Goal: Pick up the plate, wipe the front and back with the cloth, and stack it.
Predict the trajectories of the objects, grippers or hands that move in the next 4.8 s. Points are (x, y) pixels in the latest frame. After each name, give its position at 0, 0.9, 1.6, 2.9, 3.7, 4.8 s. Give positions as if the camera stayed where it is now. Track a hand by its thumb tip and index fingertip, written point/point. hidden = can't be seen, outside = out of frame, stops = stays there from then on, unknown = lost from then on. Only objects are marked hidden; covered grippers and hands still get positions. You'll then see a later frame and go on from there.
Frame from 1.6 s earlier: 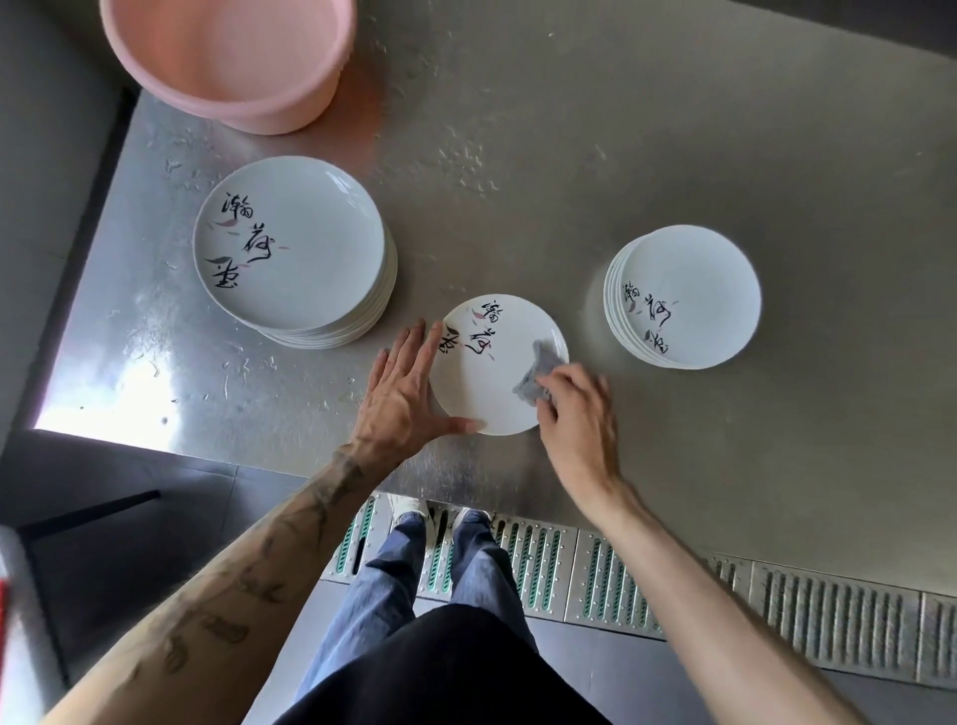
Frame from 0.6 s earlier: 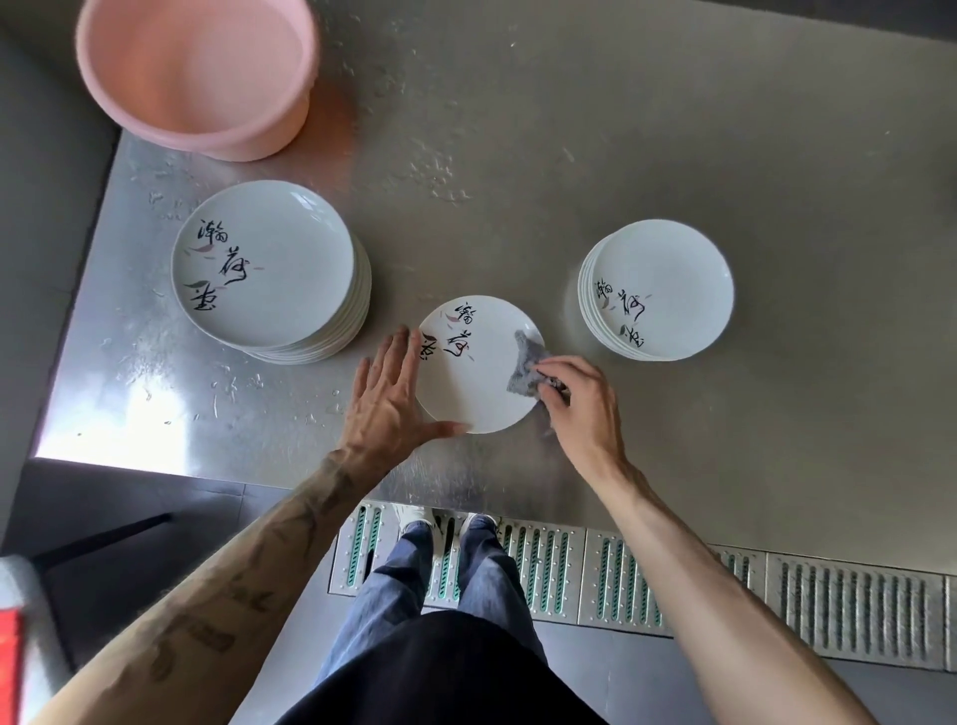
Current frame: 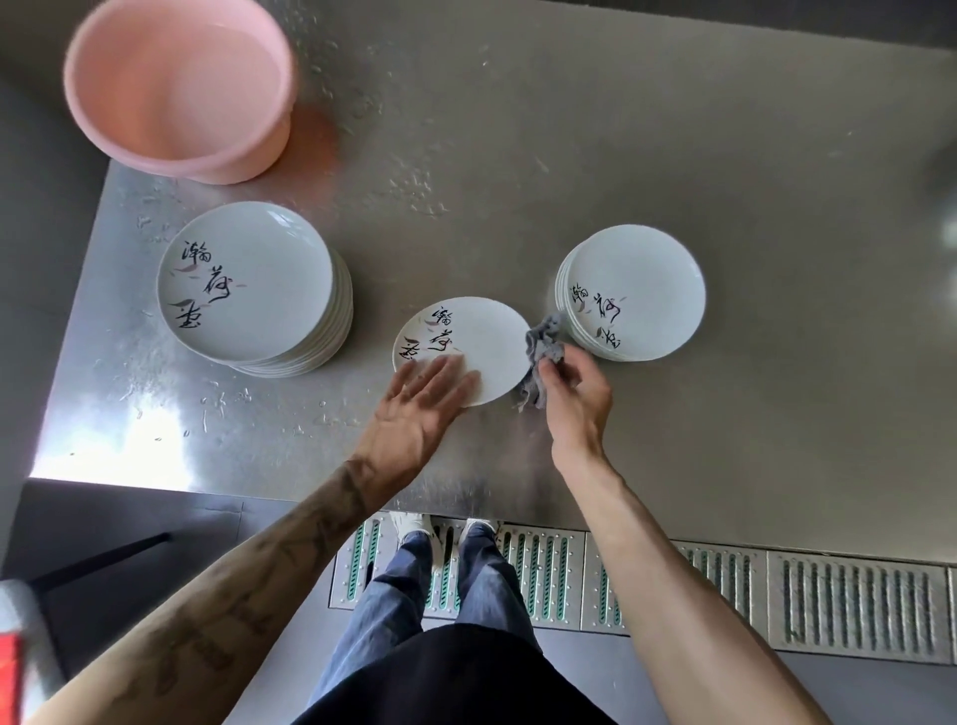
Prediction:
gray cloth: (540, 356) (408, 313) (439, 275) (510, 288) (394, 332) (503, 274)
white plate with calligraphy: (464, 350) (458, 370) (463, 352) (439, 336) (416, 303) (434, 333)
left hand: (452, 406)/(476, 368) (409, 360)/(439, 365) (403, 343)/(436, 336) (369, 334)/(403, 330) (357, 324)/(387, 315) (362, 337)/(390, 323)
right hand: (543, 366)/(544, 348) (451, 342)/(429, 309) (474, 318)/(460, 280) (529, 304)/(544, 336) (418, 374)/(401, 346) (514, 307)/(501, 300)

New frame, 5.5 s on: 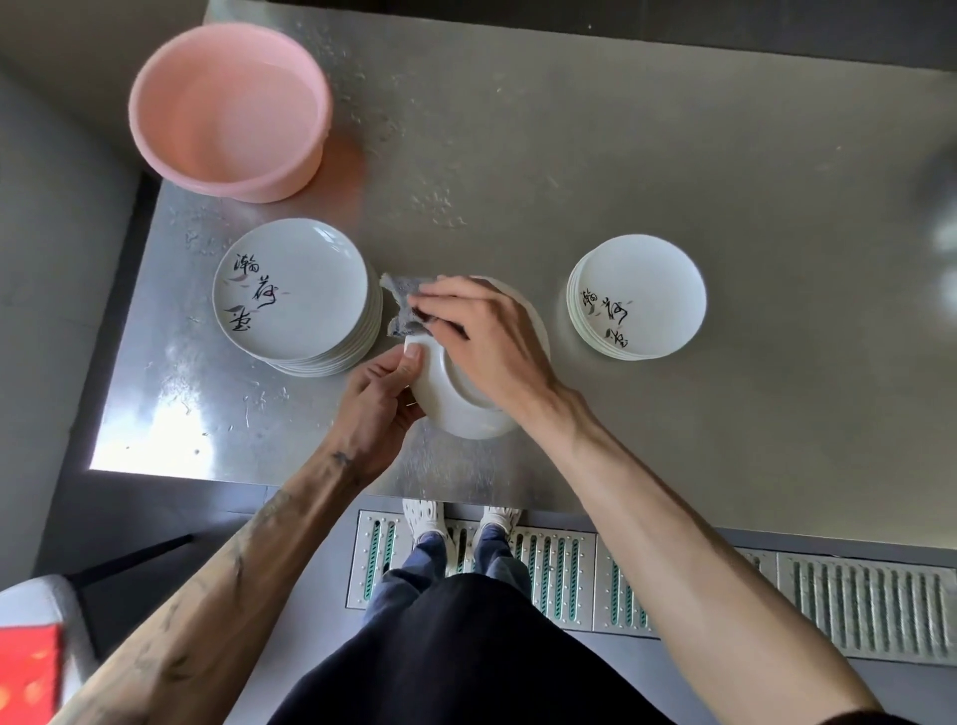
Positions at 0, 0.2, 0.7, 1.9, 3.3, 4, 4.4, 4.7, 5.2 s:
gray cloth: (407, 303) (478, 266) (520, 358) (676, 337) (523, 276) (379, 261) (540, 344) (551, 371) (505, 337)
white plate with calligraphy: (477, 357) (475, 350) (490, 340) (610, 300) (641, 290) stops
white plate with calligraphy: (290, 288) (290, 288) (290, 288) (290, 288) (290, 288) (298, 286) (461, 347) (478, 372) (479, 373)
left hand: (421, 348)/(451, 351) (418, 343)/(446, 347) (465, 349)/(485, 366) (583, 362)/(539, 271) (377, 304)/(366, 270) (244, 315)/(229, 294) (405, 375)/(397, 342) (422, 400)/(421, 364) (468, 424)/(418, 359)
right hand: (436, 317)/(417, 296) (499, 287)/(485, 286) (528, 341)/(526, 360) (665, 338)/(673, 335) (519, 282)/(534, 292) (388, 287)/(387, 290) (537, 362)/(536, 363) (553, 385)/(550, 387) (512, 369)/(510, 344)

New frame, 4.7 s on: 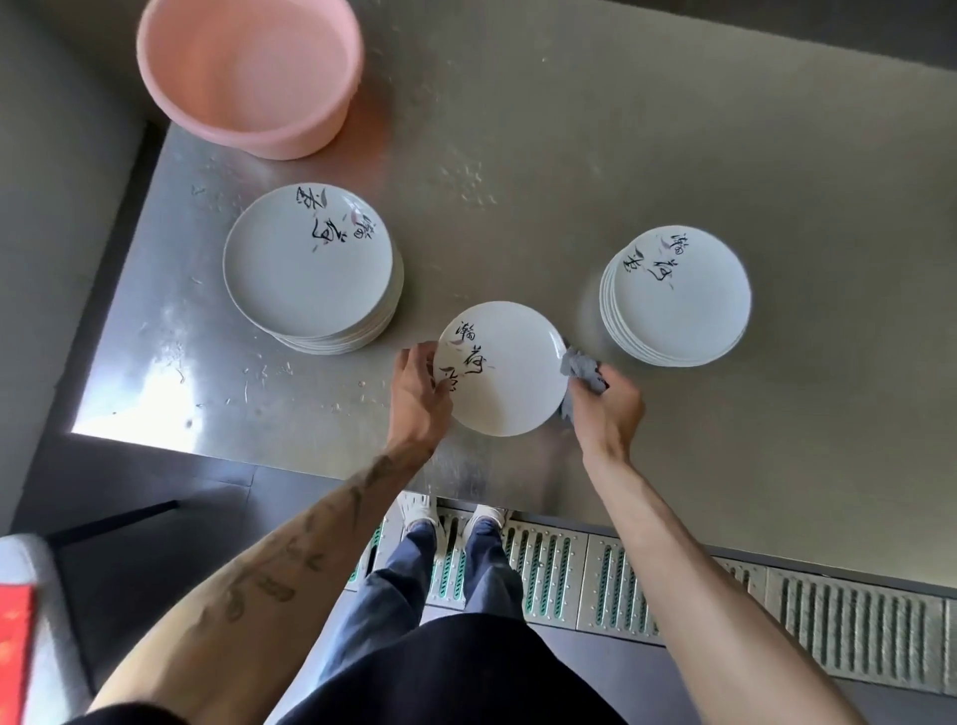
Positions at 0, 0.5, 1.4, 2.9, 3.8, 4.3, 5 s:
gray cloth: (580, 374) (534, 333) (455, 362) (519, 313) (471, 376) (482, 396) (532, 344)
left hand: (437, 392)/(439, 354) (485, 423)/(437, 348) (484, 416)/(435, 339) (493, 416)/(436, 334) (492, 416)/(431, 333) (495, 415)/(439, 328) (484, 418)/(445, 322)
right hand: (580, 389)/(578, 392) (539, 368)/(539, 340) (464, 395)/(452, 369) (530, 343)/(524, 315) (494, 398)/(471, 377) (498, 405)/(479, 384) (557, 369)/(536, 351)

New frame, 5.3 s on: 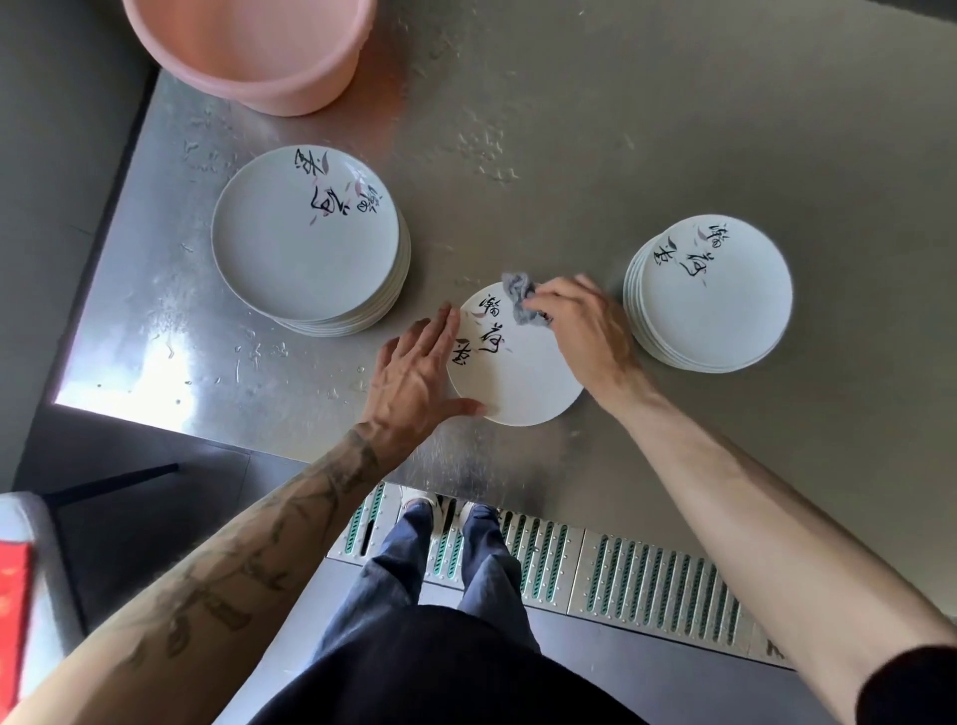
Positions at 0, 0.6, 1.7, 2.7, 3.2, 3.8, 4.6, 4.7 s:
gray cloth: (522, 297) (559, 340) (574, 405) (507, 313) (502, 297) (512, 289) (552, 322) (528, 326)
white plate with calligraphy: (516, 354) (518, 353) (525, 358) (540, 353) (537, 358) (542, 374) (541, 350) (544, 349)
left hand: (486, 413)/(450, 308) (487, 410)/(449, 308) (502, 426)/(502, 341) (494, 356)/(516, 365) (489, 350)/(521, 358) (489, 355)/(524, 366) (478, 351)/(511, 350) (477, 352)/(511, 350)
right hand: (559, 317)/(534, 302) (573, 370)/(563, 347) (575, 419)/(584, 389) (497, 351)/(510, 305) (520, 314)/(514, 281) (518, 313)/(513, 287) (530, 355)/(528, 305) (523, 354)/(521, 307)

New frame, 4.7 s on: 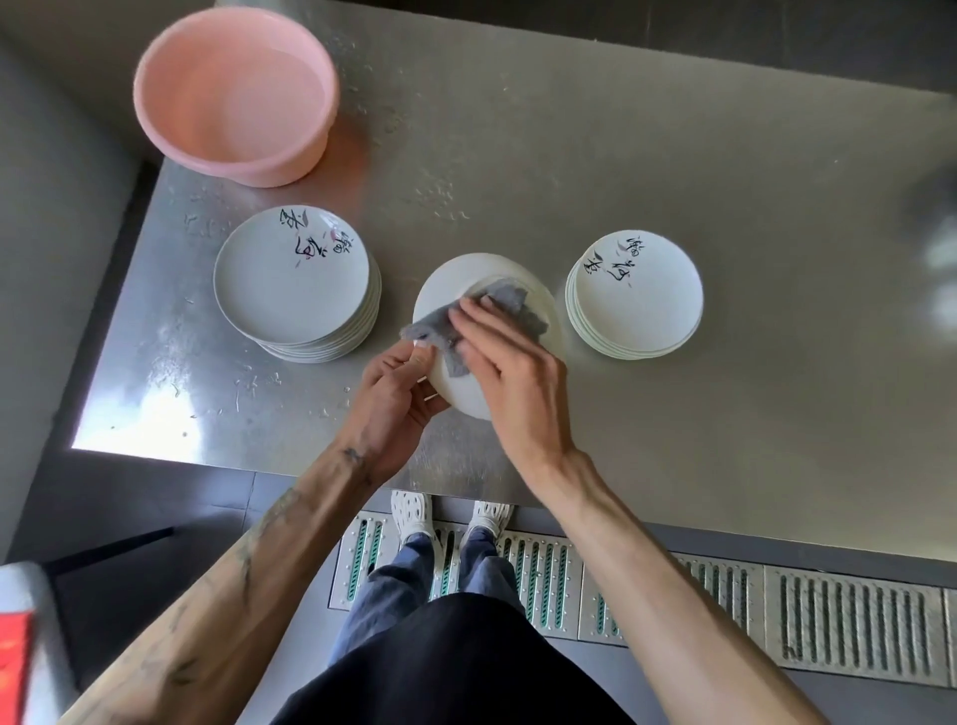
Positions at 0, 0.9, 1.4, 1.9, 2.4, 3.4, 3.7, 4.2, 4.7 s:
gray cloth: (473, 320) (520, 284) (474, 339) (468, 339) (535, 285) (518, 299) (489, 356) (532, 325) (585, 298)
white plate with calligraphy: (487, 336) (482, 324) (473, 300) (466, 304) (475, 327) (475, 337) (461, 318) (489, 329) (516, 312)
left hand: (435, 344)/(462, 340) (426, 329)/(455, 322) (424, 324)/(445, 324) (413, 325)/(434, 339) (410, 334)/(444, 322) (418, 340)/(445, 332) (411, 331)/(440, 323) (455, 342)/(479, 349) (512, 348)/(523, 325)
right hand: (472, 343)/(466, 306) (530, 286)/(533, 267) (486, 360)/(479, 334) (465, 367)/(459, 342) (555, 301)/(543, 299) (532, 305)/(529, 308) (495, 369)/(496, 350) (548, 306)/(548, 318) (581, 294)/(590, 285)

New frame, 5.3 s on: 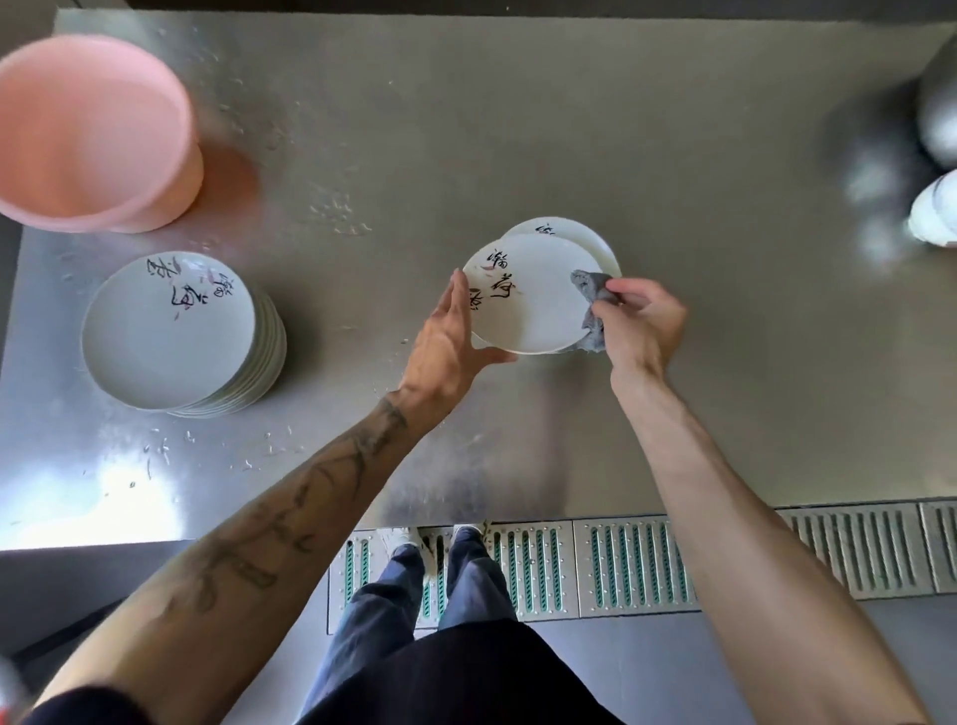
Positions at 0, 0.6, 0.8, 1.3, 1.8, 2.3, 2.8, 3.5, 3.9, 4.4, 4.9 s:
gray cloth: (594, 306) (628, 313) (610, 312) (369, 301) (214, 304) (223, 309) (250, 315) (444, 374) (416, 364) (367, 360) (358, 360)
white plate with calligraphy: (532, 293) (558, 280) stops
white plate with calligraphy: (169, 330) (169, 330) (169, 330) (169, 330) (171, 337) (173, 334) (183, 324) (389, 389) (399, 387) (394, 386) (392, 386)
left hand: (510, 358)/(455, 271) (529, 342)/(489, 259) (524, 343)/(491, 261) (240, 349)/(224, 320) (134, 376)/(83, 351) (131, 388)/(103, 357) (114, 374)/(90, 337) (344, 429)/(332, 395) (373, 426)/(326, 376) (388, 437)/(322, 368) (387, 446)/(317, 370)
right hand: (600, 317)/(607, 291) (645, 312)/(645, 289) (626, 315)/(629, 291) (380, 302)/(379, 270) (235, 317)/(225, 298) (252, 321)/(233, 315) (267, 321)/(250, 313) (450, 372)/(445, 363) (433, 370)/(424, 340) (382, 384)/(375, 345) (374, 372)/(368, 348)

